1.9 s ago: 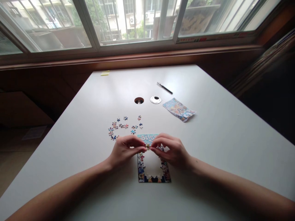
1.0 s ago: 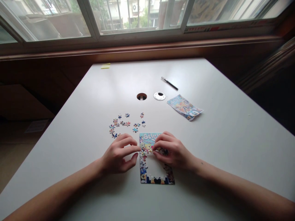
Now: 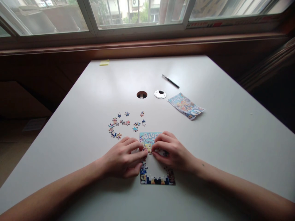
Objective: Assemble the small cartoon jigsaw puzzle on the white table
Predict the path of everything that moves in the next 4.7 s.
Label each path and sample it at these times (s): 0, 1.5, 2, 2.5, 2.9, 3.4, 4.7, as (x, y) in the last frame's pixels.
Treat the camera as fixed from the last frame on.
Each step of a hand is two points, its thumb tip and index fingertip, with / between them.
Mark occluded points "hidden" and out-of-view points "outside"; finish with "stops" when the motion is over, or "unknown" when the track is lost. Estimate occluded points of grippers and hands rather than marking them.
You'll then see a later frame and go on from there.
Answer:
orange and blue jigsaw piece: (119, 135) (119, 135) (119, 135) (119, 135) (119, 135) hidden (160, 146)
left hand: (139, 162)/(149, 154) (125, 173)/(125, 168) (127, 173)/(126, 167) (128, 173)/(127, 167) (127, 173)/(127, 167) (123, 153)/(124, 155) (161, 143)/(160, 143)
right hand: (155, 151)/(153, 152) (173, 132)/(174, 132) (173, 132)/(173, 132) (173, 133)/(173, 132) (173, 133)/(173, 132) (173, 133)/(172, 132) (164, 148)/(164, 145)

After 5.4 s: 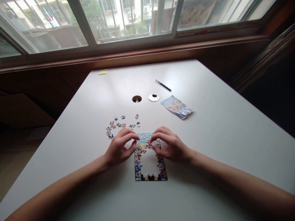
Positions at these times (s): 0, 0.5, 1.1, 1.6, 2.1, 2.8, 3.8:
left hand: (136, 141)/(140, 140) (138, 152)/(145, 151) (139, 153)/(145, 153) (139, 153)/(145, 152) (139, 154)/(148, 151) (128, 155)/(125, 153) (127, 165)/(126, 160)
right hand: (154, 145)/(151, 143) (153, 151)/(150, 148) (152, 150)/(150, 149) (156, 146)/(151, 147) (155, 146)/(148, 149) (164, 136)/(159, 137) (163, 136)/(160, 137)

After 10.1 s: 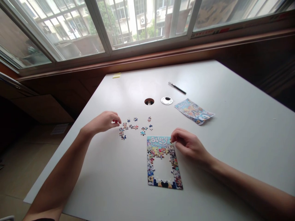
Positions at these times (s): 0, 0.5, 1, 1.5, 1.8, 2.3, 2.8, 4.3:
red and navy jigsaw piece: (149, 119) (149, 119) (149, 119) (149, 119) (149, 119) (149, 119) (148, 121) (131, 137)
left hand: (121, 124)/(121, 125) (125, 123)/(126, 124) (120, 129)/(119, 131) (123, 131)/(121, 133) (133, 123)/(134, 122) (152, 121)/(148, 121) (148, 121)/(148, 122) (136, 133)/(135, 133)

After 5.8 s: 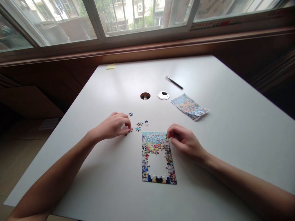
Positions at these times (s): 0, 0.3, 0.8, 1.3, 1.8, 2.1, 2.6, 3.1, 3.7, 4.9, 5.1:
tan multicolored jigsaw piece: hidden (120, 123) (120, 123) (120, 123) (120, 126) (120, 126) (125, 134) (159, 150) (160, 149) (162, 151) (162, 151)
left hand: (130, 128)/(129, 130) (118, 117)/(118, 118) (119, 124)/(120, 121) (120, 122)/(121, 122) (124, 131)/(123, 132) (122, 130)/(122, 131) (126, 137)/(128, 139) (155, 153)/(157, 153) (154, 151)/(158, 150) (154, 156)/(164, 153) (154, 155)/(162, 152)
right hand: (175, 139)/(170, 140) (174, 139)/(170, 140) (174, 139)/(170, 140) (174, 139)/(170, 140) (173, 139)/(170, 140) (173, 138)/(170, 139) (174, 139)/(170, 140) (164, 152)/(162, 151) (165, 150)/(162, 151) (170, 151)/(171, 153) (169, 150)/(171, 152)

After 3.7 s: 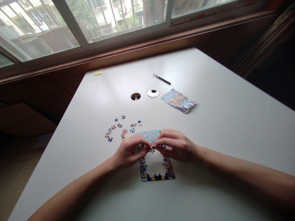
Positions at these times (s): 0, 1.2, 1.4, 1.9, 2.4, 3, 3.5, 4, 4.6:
left hand: (148, 150)/(152, 148) (150, 154)/(158, 150) (149, 154)/(157, 150) (150, 154)/(157, 150) (149, 155)/(156, 150) (149, 156)/(157, 151) (149, 156)/(157, 151) (148, 155)/(155, 150) (110, 123)/(110, 124)
right hand: (159, 147)/(156, 148) (164, 147)/(165, 149) (164, 146)/(165, 148) (163, 146)/(166, 149) (162, 148)/(163, 149) (162, 147)/(161, 151) (162, 146)/(165, 151) (162, 146)/(162, 151) (165, 136)/(165, 136)

